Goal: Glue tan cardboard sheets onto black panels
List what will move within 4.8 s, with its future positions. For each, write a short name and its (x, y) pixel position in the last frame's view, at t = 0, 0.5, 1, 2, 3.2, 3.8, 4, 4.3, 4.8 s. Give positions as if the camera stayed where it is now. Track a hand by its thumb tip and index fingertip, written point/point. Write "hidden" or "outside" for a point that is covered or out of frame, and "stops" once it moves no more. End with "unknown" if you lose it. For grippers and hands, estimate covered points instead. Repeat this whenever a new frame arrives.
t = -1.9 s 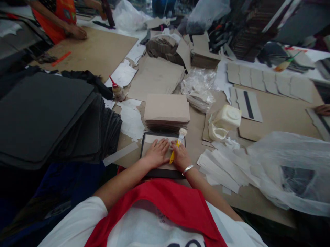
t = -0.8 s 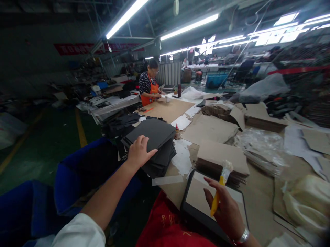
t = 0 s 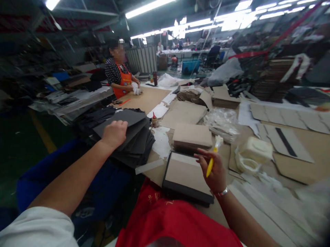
yellow-handled glue brush: (213, 156) (253, 174) (237, 162) (213, 120) (224, 142) (227, 155) (229, 169) (216, 166) (213, 165)
black panel: (121, 125) (186, 166) (188, 172) (186, 177) (186, 177) (186, 177) (186, 177) hidden hidden
tan cardboard sheet: (193, 134) (193, 134) (193, 134) (193, 134) (193, 128) (195, 147) (195, 162) (189, 168) (187, 168)
left hand: (122, 126)/(123, 125) (184, 184)/(190, 182) (185, 197)/(187, 188) (197, 145)/(197, 140) (191, 131)/(192, 130) (174, 144)/(176, 144) (173, 160)/(172, 164) (169, 170)/(166, 176) (168, 170)/(165, 177)
right hand: (200, 159)/(204, 154) (239, 168)/(247, 168) (233, 160)/(231, 156) (209, 119)/(209, 121) (218, 141)/(217, 140) (218, 154)/(221, 153) (220, 168)/(222, 167) (209, 167)/(211, 166) (205, 166)/(207, 165)

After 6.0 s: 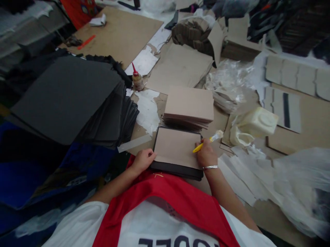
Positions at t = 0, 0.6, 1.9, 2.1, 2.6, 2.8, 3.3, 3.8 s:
yellow-handled glue brush: (207, 142) (210, 142) (218, 164) (213, 145) (210, 137) (219, 141) (223, 147) (198, 154)
white paper strip: (135, 143) (135, 143) (135, 143) (135, 143) (135, 143) (134, 144) (137, 143) (176, 159)
left hand: (157, 153)/(153, 159) (157, 155)/(152, 158) (164, 152)/(165, 142) (168, 157)/(170, 151) (163, 153)/(166, 149) (144, 141)/(145, 136) (142, 144)/(142, 144) (174, 161)/(172, 155)
right hand: (197, 144)/(201, 142) (197, 144)/(201, 142) (206, 165)/(210, 158) (212, 142)/(204, 139) (204, 132)/(202, 137) (214, 137)/(212, 141) (215, 145)/(212, 138) (185, 158)/(190, 156)

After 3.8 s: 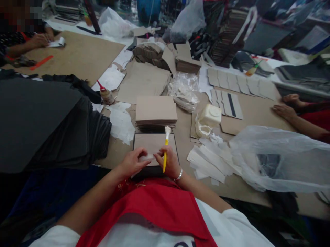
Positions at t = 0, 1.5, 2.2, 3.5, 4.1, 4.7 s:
yellow-handled glue brush: (167, 149) (175, 136) (166, 147) (189, 121) (155, 90) (180, 114)
black panel: (31, 120) (31, 120) (23, 115) (158, 154) (158, 159) (158, 159)
white paper strip: (150, 158) (157, 137) (153, 142) hidden hidden hidden
left hand: (148, 161)/(146, 156) (155, 147)/(156, 136) (27, 153)/(5, 133) (154, 155)/(157, 148) (166, 128)/(164, 118) (164, 120)/(162, 114)
right hand: (157, 155)/(160, 152) (166, 142)/(167, 138) (155, 156)/(156, 147) (186, 119)/(182, 116) (153, 88)/(154, 92) (177, 117)/(175, 115)

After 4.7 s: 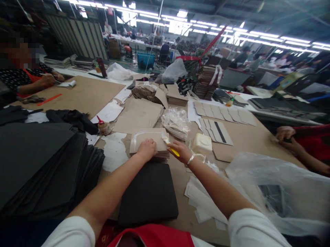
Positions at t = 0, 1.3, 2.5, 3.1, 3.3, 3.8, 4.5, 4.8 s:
yellow-handled glue brush: (171, 147) (184, 175) (179, 180) (177, 181) (177, 180) (176, 180) (180, 177) (173, 170)
tan cardboard sheet: (150, 141) (145, 168) (148, 186) stops
left hand: (156, 152)/(154, 146) (140, 189)/(138, 184) (126, 194)/(124, 200) (126, 194)/(123, 199) (124, 193)/(121, 199) (123, 196)/(120, 201) (124, 194)/(121, 188) (152, 197)/(152, 186)
right hand: (168, 150)/(167, 147) (173, 177)/(178, 174) (171, 185)/(174, 183) (170, 186)/(172, 182) (168, 186)/(171, 181) (168, 188)/(170, 183) (170, 187)/(173, 180) (172, 169)/(169, 165)

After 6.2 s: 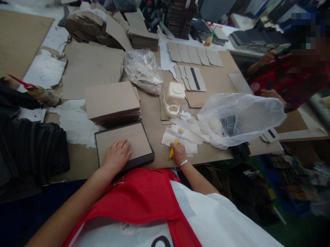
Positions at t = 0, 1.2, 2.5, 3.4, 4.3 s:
yellow-handled glue brush: (175, 143) (140, 133) (140, 123) (121, 135) (188, 129)
white paper strip: (179, 143) (118, 145) (118, 130) stops
left hand: (129, 152)/(129, 145) (102, 147)/(101, 152) (121, 139)/(117, 126) outside (50, 195)/(56, 184)
right hand: (172, 148)/(170, 145) (133, 142)/(136, 140) (136, 131)/(133, 128) (111, 149)/(108, 141) (191, 124)/(180, 121)

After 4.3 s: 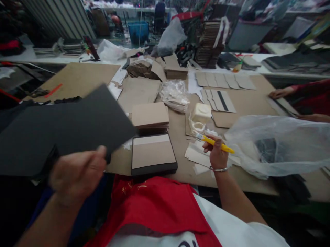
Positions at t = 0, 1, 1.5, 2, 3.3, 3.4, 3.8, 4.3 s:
yellow-handled glue brush: (214, 143) (206, 125) (212, 125) (182, 108) (182, 112) (186, 112) (185, 115) (176, 123)
black panel: (80, 130) (151, 154) stops
tan cardboard sheet: (150, 114) (150, 114) (150, 114) (150, 114) (150, 114) (150, 114) (150, 114) (139, 100)
left hand: (116, 168)/(124, 159) (156, 166)/(158, 163) (155, 148)/(156, 147) (160, 129)/(158, 120) (155, 124)/(155, 118) (155, 123)/(154, 118) (152, 124)/(152, 121) (142, 116)/(139, 115)
right hand: (218, 138)/(206, 136) (203, 126)/(202, 127) (208, 124)/(208, 125) (179, 107)/(179, 109) (179, 110)/(180, 113) (183, 108)/(183, 112) (183, 112)/(181, 110) (167, 123)/(172, 122)

